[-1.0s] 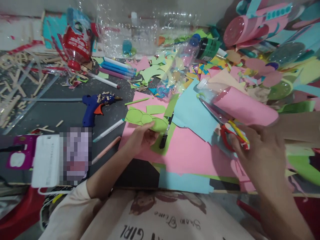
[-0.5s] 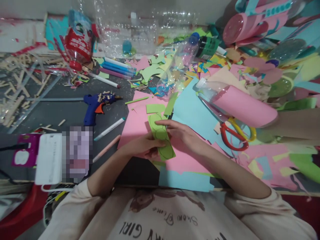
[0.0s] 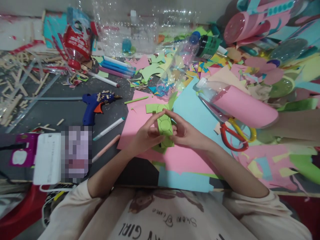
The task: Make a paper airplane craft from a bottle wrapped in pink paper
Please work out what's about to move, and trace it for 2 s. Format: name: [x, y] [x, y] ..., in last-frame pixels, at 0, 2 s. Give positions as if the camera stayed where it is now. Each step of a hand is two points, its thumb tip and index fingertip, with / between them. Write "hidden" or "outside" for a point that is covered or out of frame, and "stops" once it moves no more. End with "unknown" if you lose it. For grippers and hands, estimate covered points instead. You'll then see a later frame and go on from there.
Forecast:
green paper strip with drawn circles: [165, 127] [144, 108]
scissors with red and yellow handles: [225, 124] [200, 152]
left hand: [168, 137]/[164, 112] [156, 123]/[130, 97]
right hand: [166, 139]/[160, 111] [202, 158]/[194, 155]

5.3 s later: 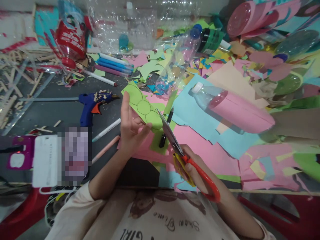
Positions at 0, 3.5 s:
green paper strip with drawn circles: [143, 108] [154, 118]
left hand: [156, 126]/[129, 91] [156, 137]/[146, 97]
right hand: [183, 163]/[171, 155] [193, 167]/[177, 157]

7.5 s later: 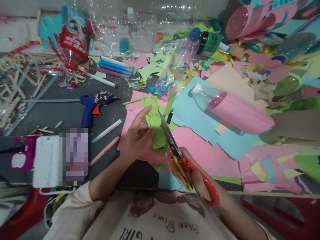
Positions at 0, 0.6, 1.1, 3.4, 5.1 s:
green paper strip with drawn circles: [155, 121] [157, 125] [155, 126] [165, 132] [160, 140]
left hand: [158, 127]/[153, 107] [160, 132]/[156, 108] [156, 131]/[153, 108] [166, 129]/[157, 139] [162, 126]/[154, 137]

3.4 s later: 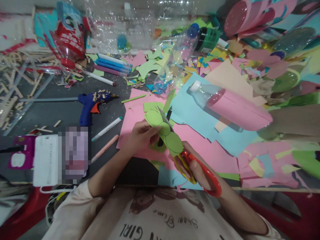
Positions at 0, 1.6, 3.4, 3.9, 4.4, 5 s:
green paper strip with drawn circles: [164, 129] [159, 137] [154, 129] [155, 134] [152, 131] [150, 120]
scissors with red and yellow handles: [184, 155] hidden [181, 148] [186, 148] [199, 135] [208, 126]
left hand: [165, 126]/[156, 137] [161, 124]/[153, 135] [157, 121]/[151, 130] [163, 127]/[154, 135] [158, 123]/[148, 132] [154, 119]/[150, 121]

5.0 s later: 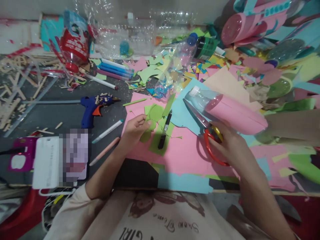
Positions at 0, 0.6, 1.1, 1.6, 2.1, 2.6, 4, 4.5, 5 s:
green paper strip with drawn circles: [151, 123] [169, 135] [167, 117] [159, 119] [151, 114] [148, 112] [145, 108] stops
scissors with red and yellow handles: [207, 129] [207, 128] [207, 128] [207, 128] [205, 130] hidden [177, 149] [177, 149] [181, 150]
left hand: [155, 122]/[151, 124] [166, 141]/[165, 131] [153, 121]/[142, 113] [165, 130]/[156, 111] [157, 124]/[149, 108] [153, 120]/[142, 102] [160, 121]/[134, 98] [159, 122]/[132, 98] [158, 124]/[136, 100]
right hand: [207, 134]/[207, 125] [176, 134]/[172, 127] [173, 126]/[177, 122] [168, 133]/[171, 132] [204, 140]/[207, 126] unknown

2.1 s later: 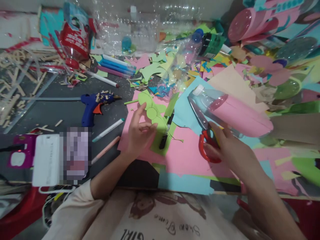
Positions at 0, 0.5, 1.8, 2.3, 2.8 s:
green paper strip with drawn circles: [152, 113] [150, 111] [146, 108] [146, 108] [149, 108]
scissors with red and yellow handles: [207, 131] hidden [179, 151] [179, 150] [184, 152]
left hand: [158, 124]/[150, 107] [155, 119]/[143, 101] [162, 121]/[136, 97] [161, 122]/[134, 97] [160, 124]/[138, 99]

